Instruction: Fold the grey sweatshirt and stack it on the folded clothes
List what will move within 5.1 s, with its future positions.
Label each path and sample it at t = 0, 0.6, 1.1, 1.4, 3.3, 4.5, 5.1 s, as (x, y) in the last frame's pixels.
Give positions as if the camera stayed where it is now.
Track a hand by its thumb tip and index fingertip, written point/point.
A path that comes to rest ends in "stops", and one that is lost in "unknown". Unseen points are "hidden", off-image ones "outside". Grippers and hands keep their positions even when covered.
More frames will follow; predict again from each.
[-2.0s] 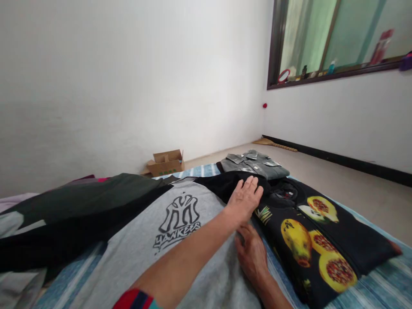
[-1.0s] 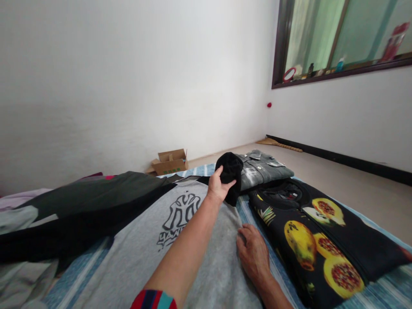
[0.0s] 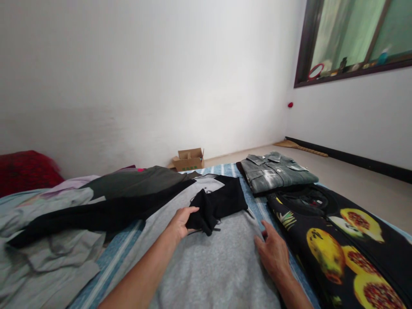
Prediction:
grey sweatshirt with black sleeves: (198, 236) (189, 240) (187, 240) (185, 240) (188, 239) (186, 242) (186, 245)
left hand: (200, 208)/(199, 207) (172, 212)/(171, 207) (163, 206)/(160, 202) (160, 214)/(157, 210) (191, 202)/(187, 199) (192, 193)/(193, 191) (226, 216)/(227, 212)
right hand: (259, 235)/(262, 222) (247, 250)/(245, 246) (249, 259)/(243, 256) (247, 260)/(239, 262) (253, 289)/(252, 281) unknown

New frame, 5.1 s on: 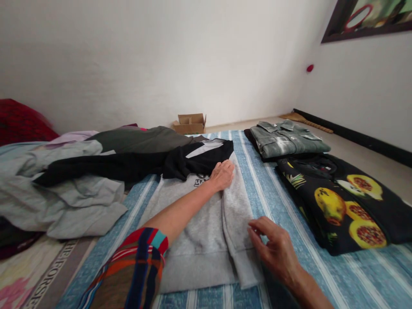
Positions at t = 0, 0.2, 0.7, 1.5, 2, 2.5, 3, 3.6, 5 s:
grey sweatshirt with black sleeves: (196, 196) (195, 194) (193, 200) (192, 202) (192, 199) (193, 198) (192, 190) (191, 188) (193, 183)
left hand: (233, 174)/(233, 172) (233, 182)/(231, 180) (231, 194)/(231, 190) (234, 257)/(229, 246) (234, 259)/(228, 238) (222, 260)/(223, 238) (207, 196)/(208, 191) (202, 167)/(204, 169) (227, 148)/(228, 149)
right hand: (251, 232)/(245, 232) (258, 245)/(249, 238) (246, 261)/(241, 241) (222, 191)/(215, 194) (222, 192)/(220, 191) (220, 191)/(217, 190) (221, 191)/(219, 194) (217, 192)/(214, 194) (212, 192)/(213, 186)

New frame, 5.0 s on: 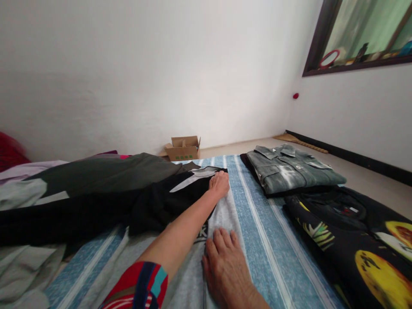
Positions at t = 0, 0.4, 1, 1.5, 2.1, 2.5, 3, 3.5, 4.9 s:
grey sweatshirt with black sleeves: (177, 236) (178, 239) (174, 250) (173, 266) (167, 282) (165, 282) (164, 284) (161, 285) (169, 283)
left hand: (224, 180)/(225, 179) (234, 183)/(231, 177) (244, 203)/(237, 193) (245, 233)/(237, 214) (247, 285)/(242, 247) (247, 306)/(240, 265) outside/(245, 295) outside/(245, 298) outside/(247, 308)
right hand: (204, 254)/(205, 241) (205, 254)/(206, 240) (209, 257)/(208, 247) outside outside outside outside/(243, 308) outside outside

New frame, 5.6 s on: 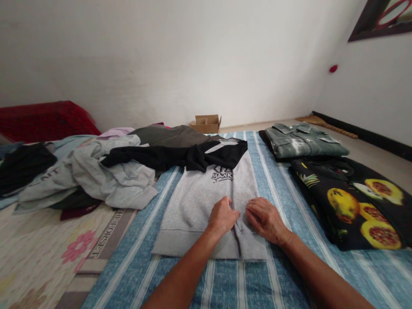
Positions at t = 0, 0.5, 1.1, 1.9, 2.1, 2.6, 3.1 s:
left hand: (236, 213)/(233, 203) (237, 210)/(235, 206) (237, 212)/(235, 205) (242, 230)/(234, 206) (241, 232)/(235, 206) (239, 232)/(235, 209) (241, 231)/(239, 210)
right hand: (249, 213)/(245, 215) (244, 224)/(243, 227) (243, 229)/(244, 234) (245, 226)/(246, 235) (244, 227)/(242, 230) (243, 226)/(236, 228) (239, 227)/(231, 226)

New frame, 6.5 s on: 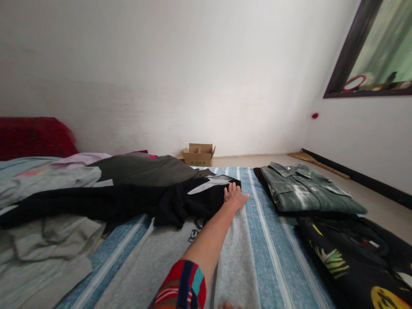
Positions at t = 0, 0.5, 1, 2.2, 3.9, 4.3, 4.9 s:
grey sweatshirt with black sleeves: (192, 240) (192, 244) (191, 255) stops
left hand: (249, 193)/(238, 187) (247, 202)/(237, 192) (186, 222)/(189, 214) (138, 190)/(139, 193) (131, 208)/(123, 201) (134, 205)/(130, 206) (137, 199)/(133, 193)

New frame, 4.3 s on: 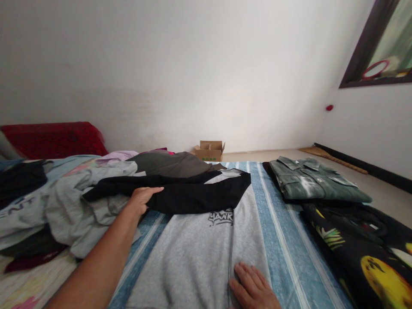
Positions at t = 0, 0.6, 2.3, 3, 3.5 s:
grey sweatshirt with black sleeves: (209, 228) (208, 229) (205, 215) (207, 218) (209, 215)
left hand: (164, 189)/(161, 190) (166, 185)/(162, 180) (243, 222)/(246, 224) (279, 291)/(260, 276) (245, 237)/(234, 217)
right hand: outside/(230, 282) outside/(231, 283) (228, 185)/(227, 189) (233, 179)/(234, 178) (238, 197)/(234, 192)

